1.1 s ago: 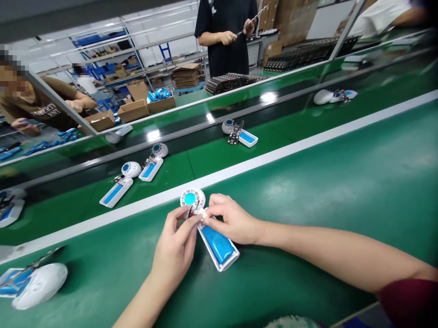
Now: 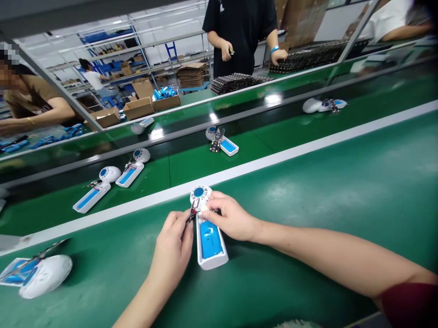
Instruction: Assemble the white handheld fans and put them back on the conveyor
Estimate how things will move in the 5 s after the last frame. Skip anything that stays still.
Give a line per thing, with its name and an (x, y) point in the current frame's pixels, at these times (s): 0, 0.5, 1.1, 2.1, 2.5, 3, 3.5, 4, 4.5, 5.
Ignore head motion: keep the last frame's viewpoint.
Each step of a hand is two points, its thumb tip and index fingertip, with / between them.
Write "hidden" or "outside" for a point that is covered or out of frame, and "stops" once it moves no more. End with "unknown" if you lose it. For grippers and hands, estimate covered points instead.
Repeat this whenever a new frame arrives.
white handheld fan with blue battery: (208, 228) (209, 227) (206, 220) (141, 166) (141, 166) (141, 166) (141, 166) (141, 166) (141, 166) hidden
white handheld fan with blue battery: (223, 141) (223, 141) (223, 141) (235, 199) (233, 208) (229, 205) (232, 209) (236, 209) (240, 206) (226, 196)
left hand: (192, 224)/(197, 213) (196, 230)/(201, 211) (188, 222)/(197, 203) (214, 209)/(221, 203) (218, 214)/(220, 211) (203, 204)/(203, 191) (206, 211)/(210, 197) (209, 215)/(212, 203) (211, 222)/(215, 206) unknown
right hand: (203, 214)/(211, 223) (205, 213)/(213, 225) (201, 203)/(207, 213) (246, 226)/(235, 197) (230, 220)/(224, 211) (215, 201)/(219, 208) (216, 202)/(220, 211) (217, 204)/(226, 214) (220, 208)/(227, 220) (213, 195)/(215, 193)

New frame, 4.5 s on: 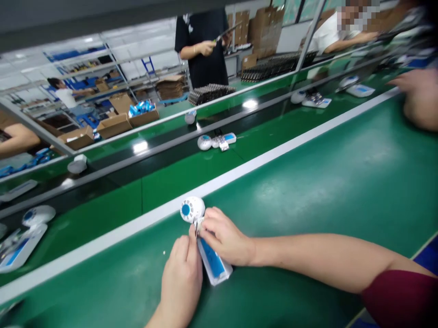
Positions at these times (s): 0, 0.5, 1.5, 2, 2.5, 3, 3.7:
white handheld fan with blue battery: (205, 241) (190, 230) (93, 213) stops
white handheld fan with blue battery: (216, 142) (216, 142) (200, 190) (215, 237) (215, 233) (210, 243) (214, 245)
right hand: (200, 231)/(209, 243) (193, 217)/(195, 214) (208, 204)/(211, 190) (221, 230)/(221, 225) (218, 228)/(212, 229) (207, 221)/(213, 232) (209, 227)/(218, 238)

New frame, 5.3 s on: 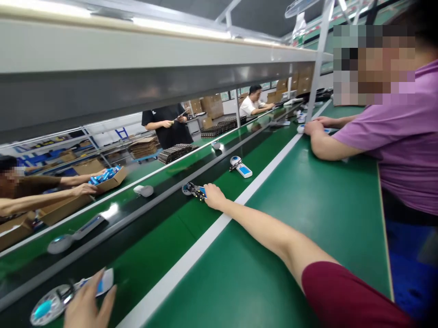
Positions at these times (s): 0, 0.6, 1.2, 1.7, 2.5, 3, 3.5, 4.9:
white handheld fan with blue battery: (196, 191) (151, 315) outside outside outside outside outside outside
right hand: (205, 197)/(205, 192) (198, 291)/(190, 270) (181, 326)/(178, 314) outside outside outside outside outside

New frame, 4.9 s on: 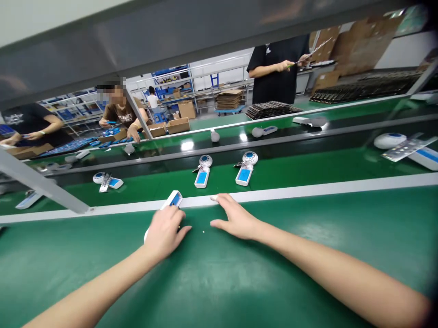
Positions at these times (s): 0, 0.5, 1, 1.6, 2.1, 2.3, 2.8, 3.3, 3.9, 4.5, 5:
white handheld fan with blue battery: (164, 214) (215, 247) (252, 231) (257, 233) (254, 231) (255, 232) (255, 237) (255, 227) (257, 231) (257, 233) (198, 169)
white handheld fan with blue battery: (411, 150) (411, 150) (411, 150) (411, 150) (411, 150) (411, 150) (411, 150) (411, 150) (411, 150) (411, 150) (290, 158)
left hand: (189, 226)/(186, 217) (197, 260)/(218, 231) (229, 228)/(241, 210) (241, 232)/(240, 237) (237, 229)/(239, 229) (239, 228)/(240, 230) (228, 223)/(234, 217) (233, 226)/(239, 220) (236, 230)/(240, 225) (236, 237)/(240, 225) (198, 174)/(197, 163)
right hand: (213, 224)/(210, 200) (230, 262)/(210, 225) (258, 247)/(257, 236) (251, 237)/(245, 235) (246, 227)/(241, 236) (245, 227)/(253, 242) (241, 227)/(243, 234) (244, 224)/(252, 235) (247, 227)/(252, 237) (246, 231)/(249, 241) (264, 179)/(276, 164)

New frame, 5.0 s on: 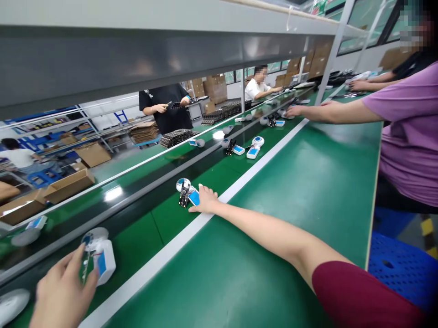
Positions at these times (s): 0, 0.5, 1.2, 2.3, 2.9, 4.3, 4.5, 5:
white handheld fan with blue battery: (101, 255) outside stops
white handheld fan with blue battery: (190, 193) (181, 235) (186, 285) outside (176, 320) (49, 285) stops
white handheld fan with blue battery: (235, 148) (235, 148) (235, 148) (235, 148) (235, 148) (235, 148) (178, 183) (145, 255)
left hand: (106, 260)/(101, 243) (175, 244)/(171, 222) (183, 278)/(191, 270) (163, 301)/(167, 284) (176, 308)/(175, 289) unknown
right hand: (191, 211)/(196, 189) (201, 257)/(193, 223) (195, 270)/(191, 271) (180, 287)/(186, 295) (184, 291)/(191, 300) (204, 269)/(195, 252) (206, 274)/(197, 259) (172, 269)/(178, 219)

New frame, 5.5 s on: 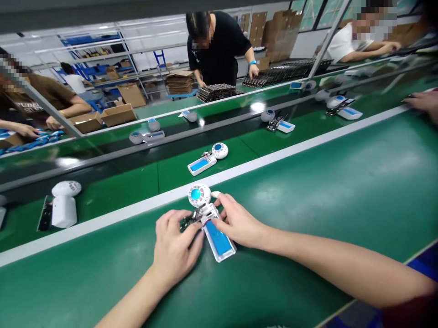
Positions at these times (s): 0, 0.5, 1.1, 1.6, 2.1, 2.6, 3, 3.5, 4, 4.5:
white handheld fan with blue battery: (211, 222) (210, 226) (208, 227) (211, 226) (211, 227) (215, 225) (175, 169) (157, 158) stops
white handheld fan with blue battery: (278, 121) (278, 121) (278, 121) (278, 121) (278, 121) (278, 121) (278, 121) (210, 162) (221, 206) (220, 209)
left hand: (196, 229)/(197, 222) (200, 227)/(199, 228) (188, 223)/(191, 211) (198, 225)/(203, 212) (199, 226)/(203, 218) (202, 234)/(205, 213) (159, 175)/(162, 164) (208, 176)/(205, 151) (208, 211)/(212, 207) (208, 205)/(215, 201)
right hand: (215, 219)/(210, 199) (209, 228)/(201, 225) (203, 221)/(206, 230) (204, 217)/(211, 228) (205, 219)/(212, 229) (209, 220)/(215, 231) (213, 162)/(218, 148) (223, 175)/(218, 159) (224, 207)/(223, 210) (219, 208)/(217, 209)

